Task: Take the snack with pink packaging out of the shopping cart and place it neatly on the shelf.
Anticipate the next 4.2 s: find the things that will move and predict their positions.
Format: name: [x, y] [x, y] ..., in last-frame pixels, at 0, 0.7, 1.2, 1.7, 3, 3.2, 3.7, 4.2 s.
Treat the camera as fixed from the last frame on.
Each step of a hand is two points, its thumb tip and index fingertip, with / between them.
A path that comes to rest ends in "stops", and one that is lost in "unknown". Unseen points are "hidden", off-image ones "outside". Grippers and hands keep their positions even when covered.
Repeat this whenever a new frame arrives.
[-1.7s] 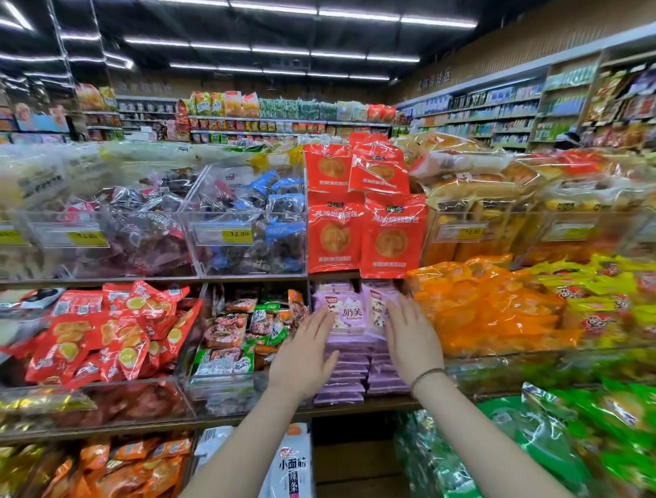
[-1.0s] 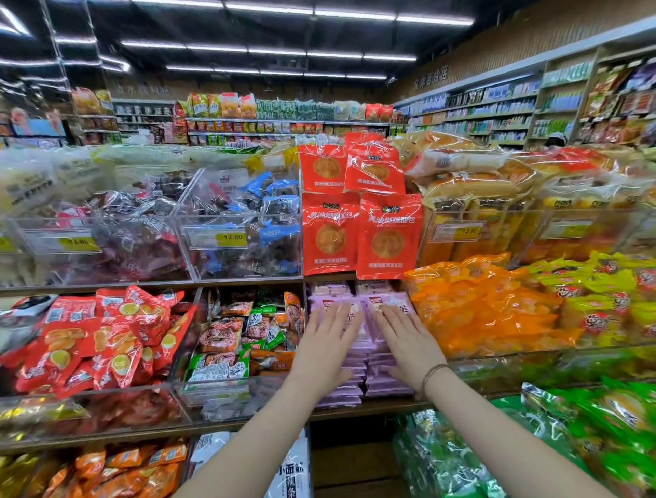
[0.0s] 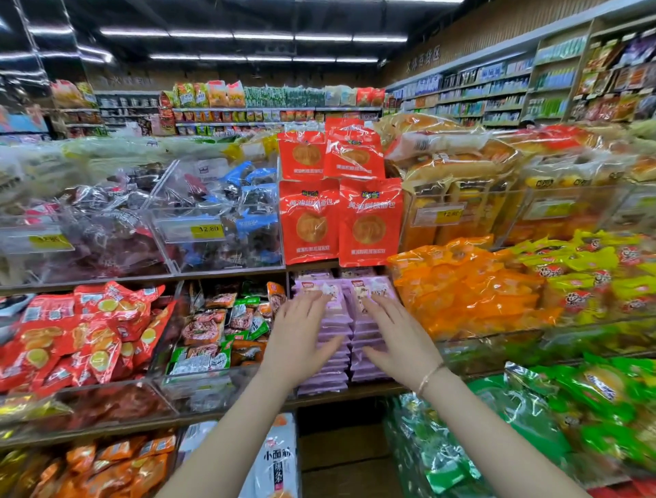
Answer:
left hand: [345, 334]/[332, 294] outside outside outside outside outside outside outside
right hand: [358, 345]/[360, 295] outside outside unknown

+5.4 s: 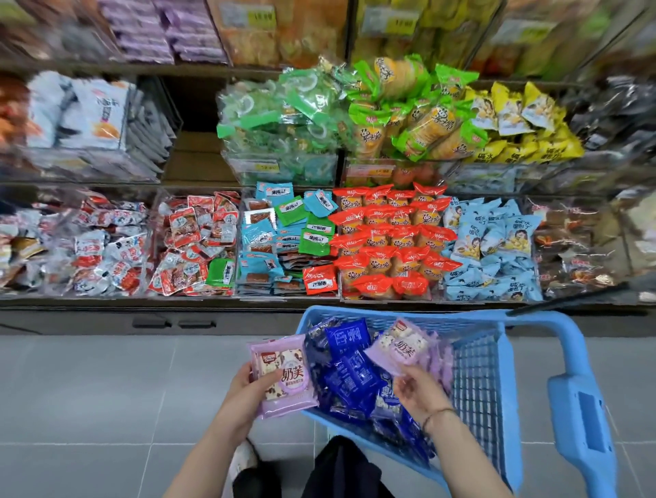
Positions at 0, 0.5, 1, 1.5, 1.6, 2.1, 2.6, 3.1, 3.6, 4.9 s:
pink snack packet: [284, 375] [132, 344] [106, 233] [62, 83] [49, 60] outside outside outside outside hidden
pink snack packet: [281, 380] [137, 350] [107, 240] [50, 82] [36, 57] outside outside outside outside outside
pink snack packet: [400, 346] [266, 320] [212, 210] [140, 57] [127, 15] outside outside stops
left hand: [280, 377]/[275, 366] [132, 347]/[137, 334] [96, 231]/[102, 222] [46, 74]/[40, 64] [29, 51]/[31, 43] outside outside outside outside outside
right hand: [396, 368]/[398, 365] [271, 333]/[267, 330] [220, 208]/[212, 210] [135, 48]/[133, 46] [115, 8]/outside outside outside outside outside outside

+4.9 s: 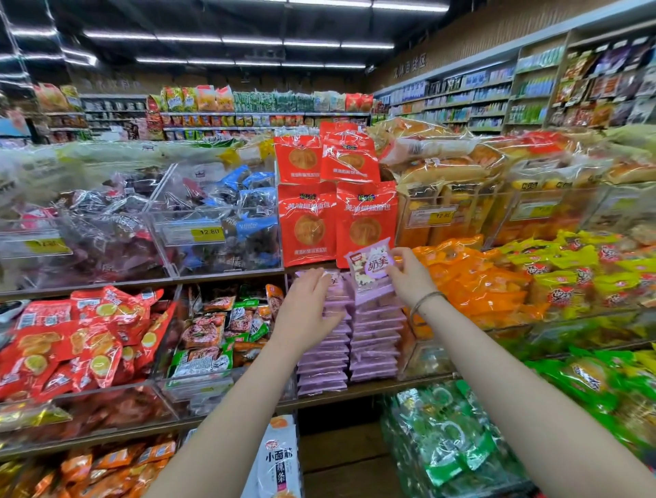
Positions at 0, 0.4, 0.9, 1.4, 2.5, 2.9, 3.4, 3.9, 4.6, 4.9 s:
pink snack packet: [371, 270] [359, 279] [360, 274] [365, 278] hidden hidden hidden hidden hidden hidden
left hand: [343, 306]/[328, 270] [331, 320]/[321, 288] [338, 328]/[326, 290] [349, 314]/[330, 283] outside outside outside outside outside outside
right hand: [387, 263]/[387, 252] [353, 307]/[365, 267] [375, 307]/[353, 264] [361, 313]/[357, 263] outside outside outside outside outside outside

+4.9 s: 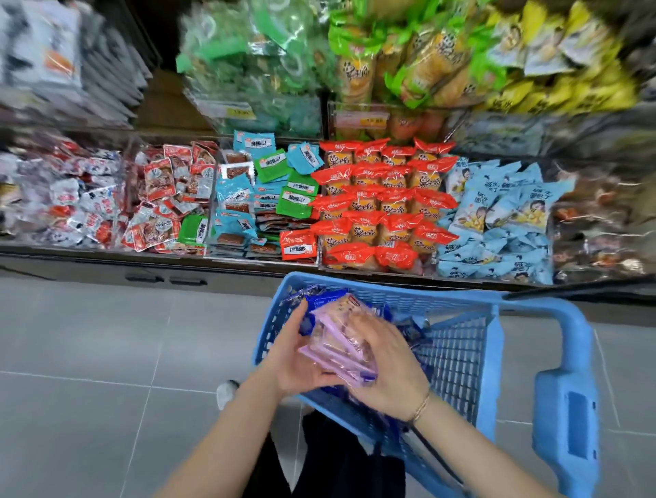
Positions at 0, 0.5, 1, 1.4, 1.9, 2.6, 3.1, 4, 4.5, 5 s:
pink snack packet: [342, 327] [272, 281] [178, 250] [77, 241] [102, 83] outside outside outside outside hidden
pink snack packet: [339, 348] [261, 307] [148, 261] [33, 266] outside outside outside outside outside outside
pink snack packet: [331, 362] [234, 299] [97, 273] [13, 256] outside outside outside outside outside outside
left hand: [316, 299]/[357, 331] [245, 291]/[282, 288] [57, 250]/[112, 249] [8, 254]/[47, 242] outside/[2, 100] outside outside outside outside outside
right hand: [342, 377]/[346, 316] [261, 291]/[307, 235] [163, 252]/[157, 243] [51, 239]/[81, 229] [114, 103]/[99, 97] outside outside outside outside outside

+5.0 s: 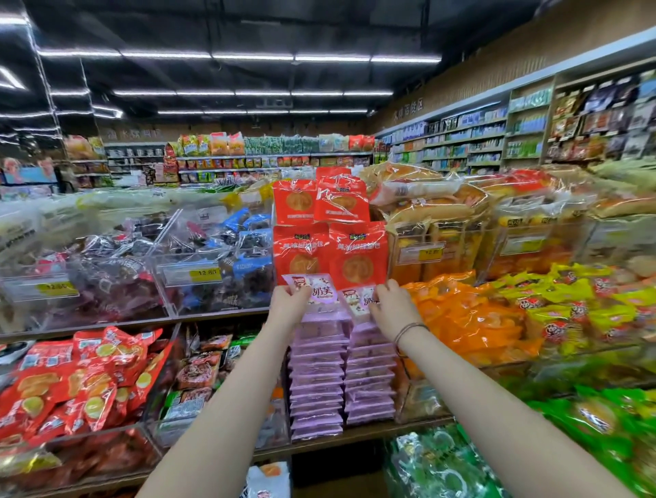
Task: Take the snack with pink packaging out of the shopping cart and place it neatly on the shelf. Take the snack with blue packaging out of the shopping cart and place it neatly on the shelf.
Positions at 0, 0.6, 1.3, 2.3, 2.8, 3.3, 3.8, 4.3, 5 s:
left hand: [308, 287]/[301, 292] [342, 345]/[321, 311] [345, 335]/[322, 292] outside unknown
right hand: [371, 298]/[376, 293] [350, 348]/[358, 297] [349, 316]/[356, 285] outside unknown

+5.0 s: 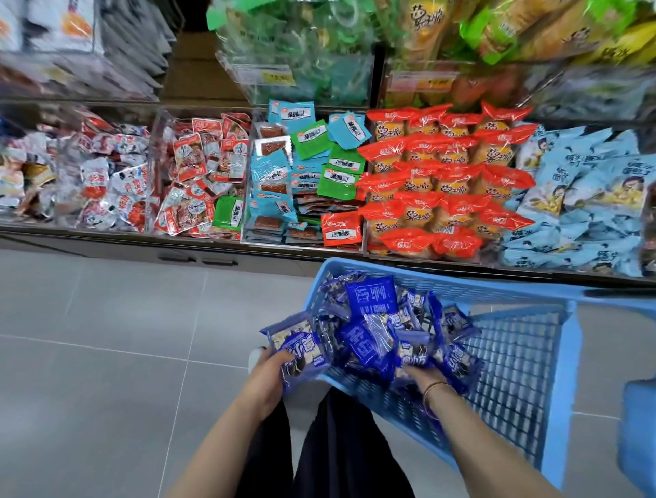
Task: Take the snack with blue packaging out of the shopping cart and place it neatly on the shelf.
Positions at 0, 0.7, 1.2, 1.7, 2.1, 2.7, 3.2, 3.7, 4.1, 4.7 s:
blue snack packet: [298, 348] [292, 339] [323, 359] [314, 341] [274, 356] [237, 336] [71, 327] [23, 255] [37, 169] [56, 137]
blue snack packet: [413, 354] [406, 340] [343, 342] [310, 327] [264, 344] [226, 325] [59, 312] [9, 243] [23, 157] [45, 126]
blue snack packet: hidden hidden [408, 327] [408, 327] [391, 327] [396, 345] [266, 311] [186, 217] [183, 118] [177, 71]
left hand: [293, 363]/[300, 346] [283, 338]/[283, 330] [317, 307]/[333, 325] [318, 329]/[316, 317] [276, 349]/[276, 337] [237, 329]/[240, 317] [77, 317]/[80, 304] [18, 244]/[36, 235] [23, 148]/[35, 159] [42, 119]/[53, 133]
right hand: [400, 371]/[407, 376] [405, 350]/[418, 340] [349, 335]/[343, 317] [361, 313]/[343, 320] [393, 337]/[390, 349] [403, 350]/[403, 354] [307, 323]/[300, 325] [227, 231]/[222, 232] [199, 124]/[205, 129] [185, 109]/[211, 94]

